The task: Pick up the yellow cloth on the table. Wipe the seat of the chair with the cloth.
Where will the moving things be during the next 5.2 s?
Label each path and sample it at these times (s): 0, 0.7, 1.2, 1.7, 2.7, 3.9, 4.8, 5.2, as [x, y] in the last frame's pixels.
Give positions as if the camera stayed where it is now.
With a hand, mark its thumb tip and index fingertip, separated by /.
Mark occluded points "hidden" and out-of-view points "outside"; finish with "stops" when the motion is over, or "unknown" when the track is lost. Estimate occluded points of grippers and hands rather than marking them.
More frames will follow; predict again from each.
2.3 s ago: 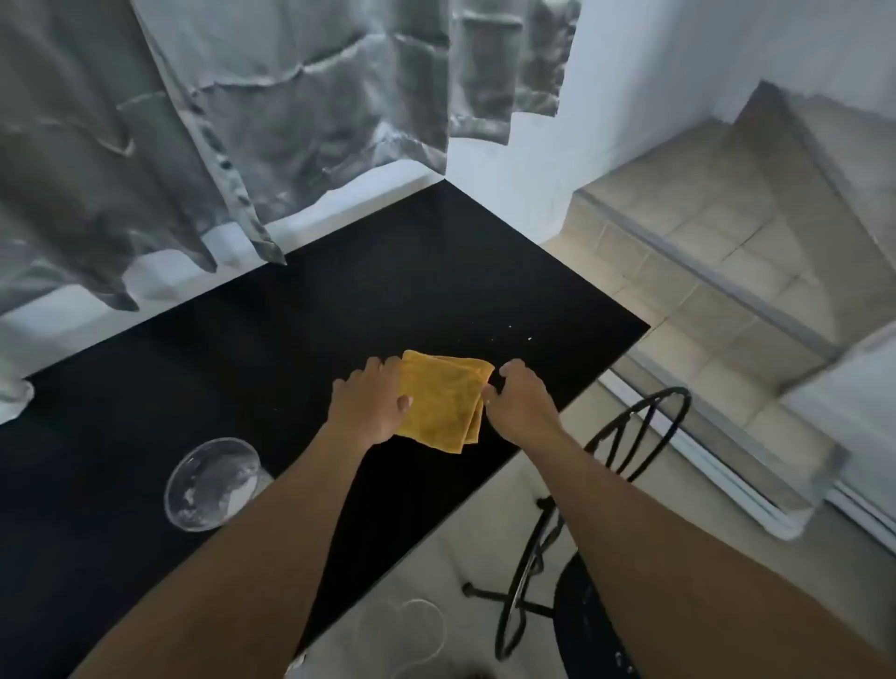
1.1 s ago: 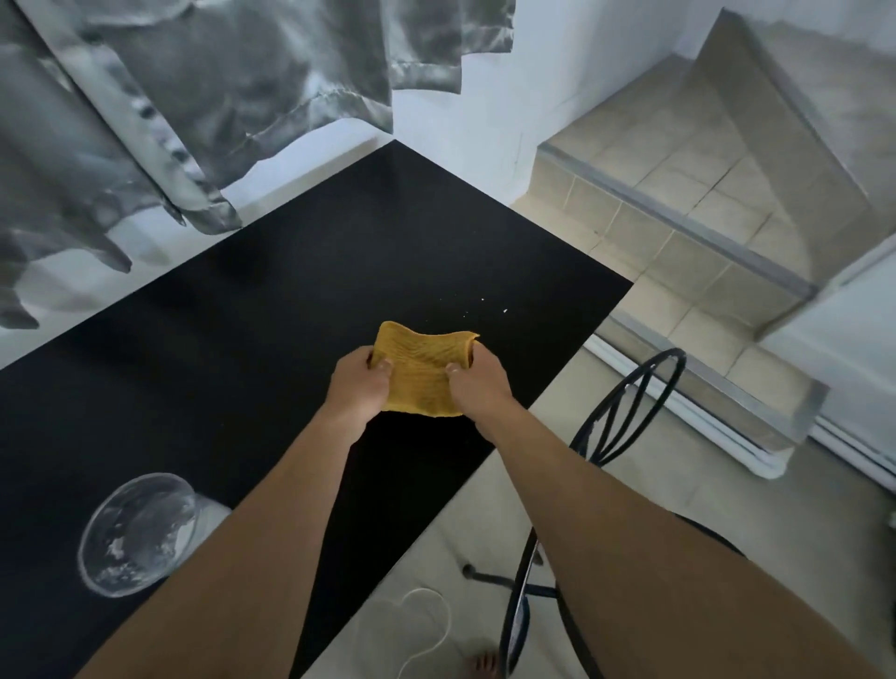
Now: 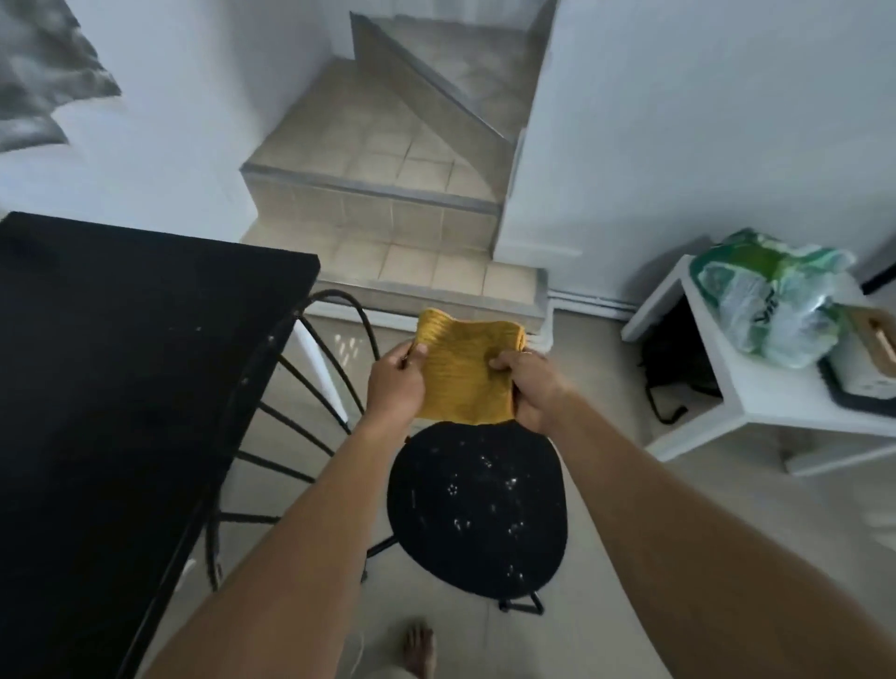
yellow cloth: [468, 370] [523, 508] [515, 559] [566, 534] [523, 543] [526, 451] [530, 486] [517, 439]
left hand: [422, 341]/[425, 337] [498, 491]/[491, 479] [481, 553]/[483, 535] [446, 563]/[442, 529] [441, 521]/[413, 496] [451, 517]/[417, 493] stops
right hand: [494, 366]/[485, 356] [545, 509]/[541, 502] [539, 556]/[534, 543] [584, 537]/[585, 514] [500, 551]/[507, 524] [508, 455]/[523, 427] [515, 490]/[530, 466] [494, 435]/[512, 410]

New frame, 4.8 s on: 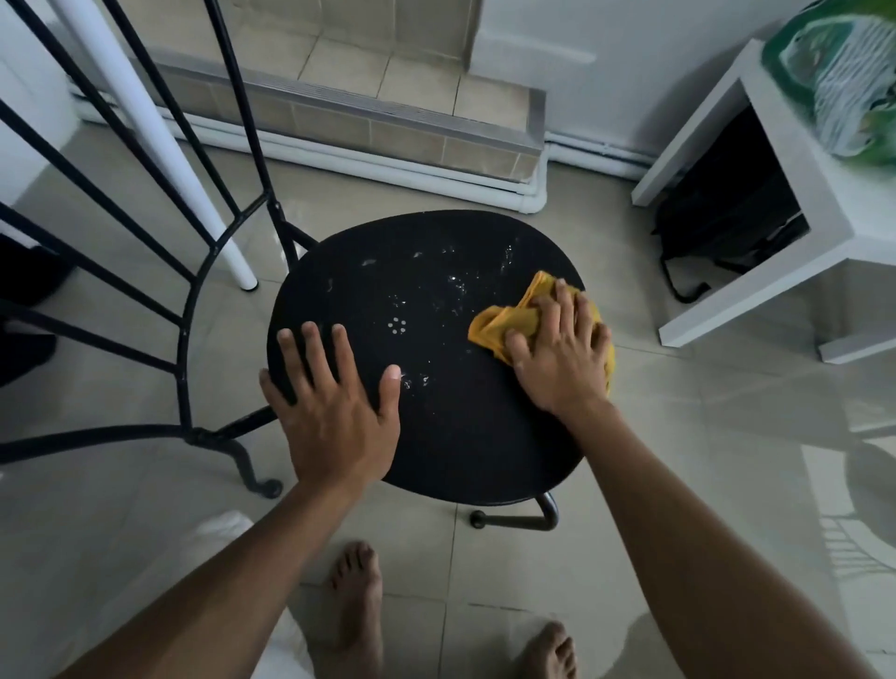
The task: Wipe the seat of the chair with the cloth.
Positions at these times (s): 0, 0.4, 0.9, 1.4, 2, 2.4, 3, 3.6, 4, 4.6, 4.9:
yellow cloth: [539, 328] [516, 256] [493, 339] [501, 389] [482, 419] [442, 406] [441, 408] [439, 405] [440, 406] [461, 282] [448, 248]
left hand: [388, 366]/[332, 333] [393, 365]/[330, 329] [388, 365]/[332, 332] [331, 376]/[279, 334] [299, 373]/[249, 324] [297, 372]/[249, 322] [289, 341]/[265, 336] [277, 330]/[274, 354] stops
right hand: [513, 331]/[539, 298] [477, 243]/[508, 212] [438, 352]/[460, 296] [446, 401]/[466, 339] [422, 440]/[448, 375] [382, 429]/[406, 363] [377, 427]/[403, 360] [377, 427]/[403, 360] [379, 427]/[402, 359] [413, 283]/[442, 232] [396, 241]/[419, 202]

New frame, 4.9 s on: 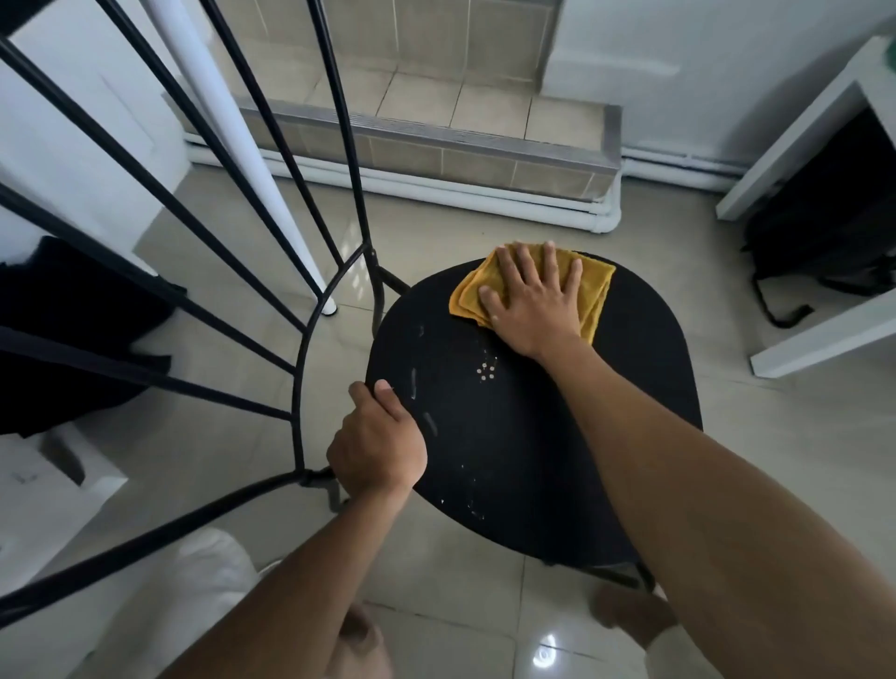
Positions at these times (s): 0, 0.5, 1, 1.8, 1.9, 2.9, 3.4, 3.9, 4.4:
yellow cloth: [533, 291] [531, 442] [561, 489] [484, 308] [478, 311] [570, 500] [550, 494] [432, 361] [447, 342]
left hand: [373, 381]/[371, 397] [374, 383]/[368, 395] [379, 387]/[370, 401] [388, 397]/[362, 351] [387, 396]/[365, 349] [426, 472]/[375, 379] [322, 475]/[324, 449] [305, 478]/[306, 459] [301, 477]/[300, 460]
right hand: [483, 286]/[504, 244] [474, 460]/[484, 395] [505, 520]/[508, 450] [437, 293]/[459, 259] [429, 305]/[445, 265] [514, 526]/[519, 454] [492, 520]/[499, 448] [370, 370]/[389, 313] [390, 353]/[406, 301]

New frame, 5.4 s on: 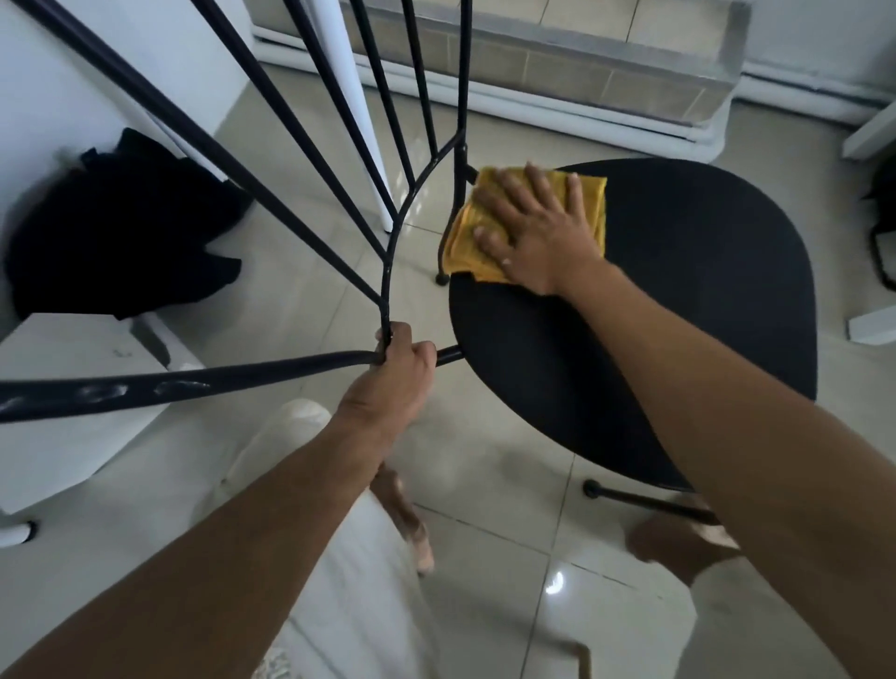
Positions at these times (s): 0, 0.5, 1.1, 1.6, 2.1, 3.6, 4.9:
yellow cloth: [526, 227] [731, 233] [731, 274] [638, 269] [546, 226] [714, 401] [540, 248]
left hand: [374, 359]/[377, 348] [377, 360]/[379, 357] [475, 294]/[444, 268] [474, 290]/[445, 254] [474, 286]/[450, 250] [477, 285]/[441, 248] [493, 282]/[453, 247]
right hand: [477, 231]/[483, 183] [688, 218]/[719, 183] [687, 266]/[718, 223] [584, 269]/[606, 216] [492, 229]/[497, 182] [677, 409]/[707, 351] [489, 260]/[499, 206]

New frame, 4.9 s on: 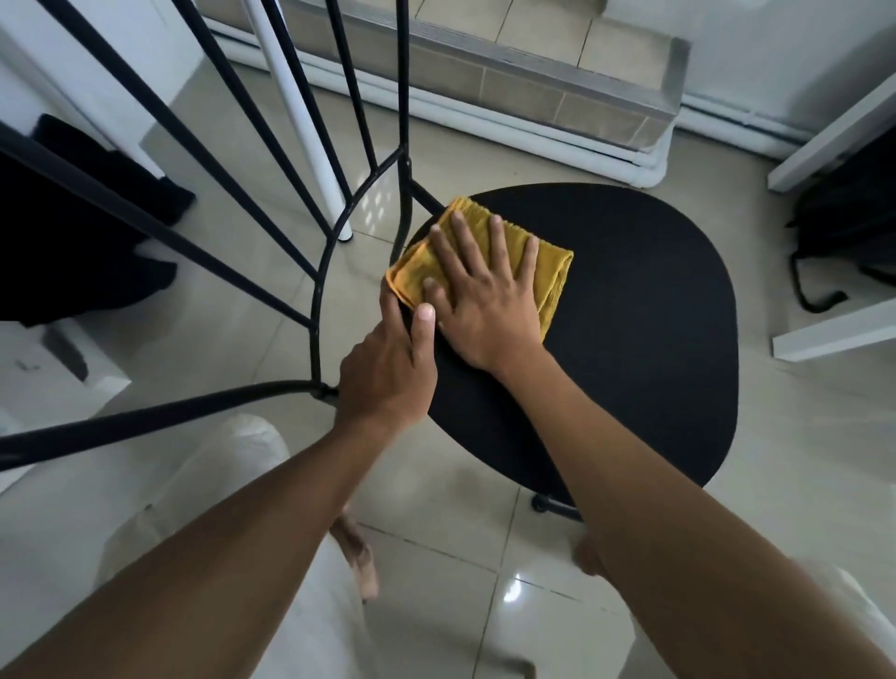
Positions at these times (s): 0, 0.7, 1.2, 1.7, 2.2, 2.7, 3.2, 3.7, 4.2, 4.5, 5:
yellow cloth: [480, 270] [603, 452] [593, 415] [511, 248] [656, 287] [627, 433] [663, 275] [573, 221] [483, 290] [488, 353] [442, 384]
left hand: [426, 307]/[390, 267] [423, 299]/[383, 267] [434, 306]/[384, 270] [434, 308]/[389, 266] [421, 307]/[386, 269] [421, 309]/[383, 271] [423, 310]/[389, 268] [420, 307]/[383, 269] [431, 304]/[385, 278] [432, 324]/[383, 291] [320, 485]/[313, 430]
right hand: [428, 281]/[440, 227] [554, 495]/[537, 422] [541, 429]/[531, 373] [466, 251]/[470, 200] [619, 284]/[642, 239] [586, 439]/[605, 379] [667, 243]/[698, 222] [531, 196]/[554, 169] [429, 297]/[439, 246] [424, 364]/[436, 301] [391, 403]/[385, 362]

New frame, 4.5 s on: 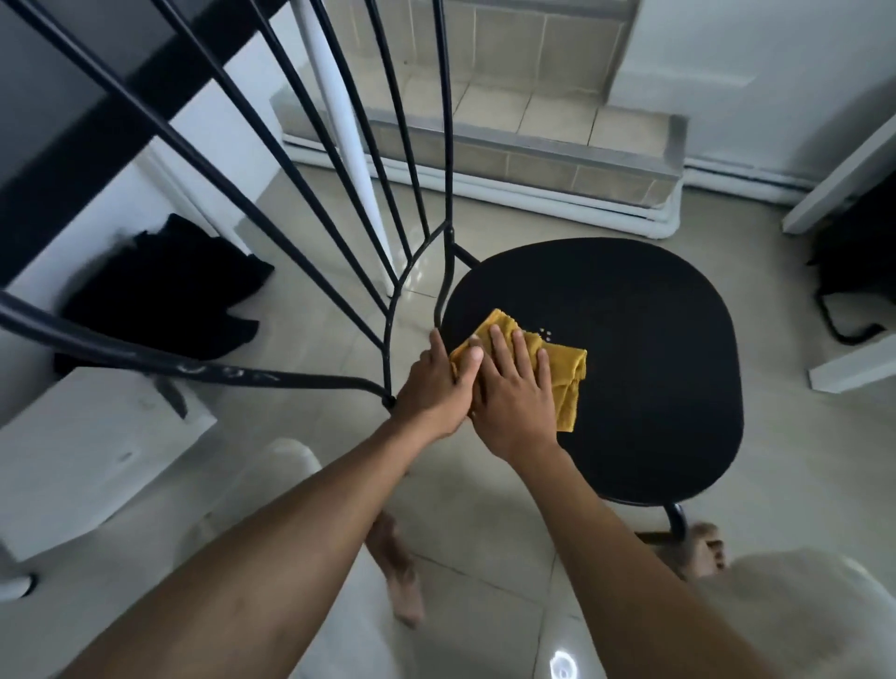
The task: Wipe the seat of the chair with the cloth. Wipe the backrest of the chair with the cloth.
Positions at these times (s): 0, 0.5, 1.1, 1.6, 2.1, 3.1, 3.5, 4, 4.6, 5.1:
yellow cloth: [521, 370] [484, 396] [473, 379] [453, 403] [376, 400] [241, 404] outside [97, 423] outside outside
left hand: [475, 346]/[435, 325] [395, 464]/[387, 426] [381, 358]/[388, 408] [384, 361]/[400, 396] [261, 374]/[287, 367] outside outside outside unknown
right hand: [469, 380]/[477, 331] [444, 413]/[438, 380] [449, 408]/[423, 369] [412, 413]/[396, 396] [384, 402]/[374, 373] [256, 381]/[226, 372] outside [97, 399]/[115, 389] outside outside/[67, 362]

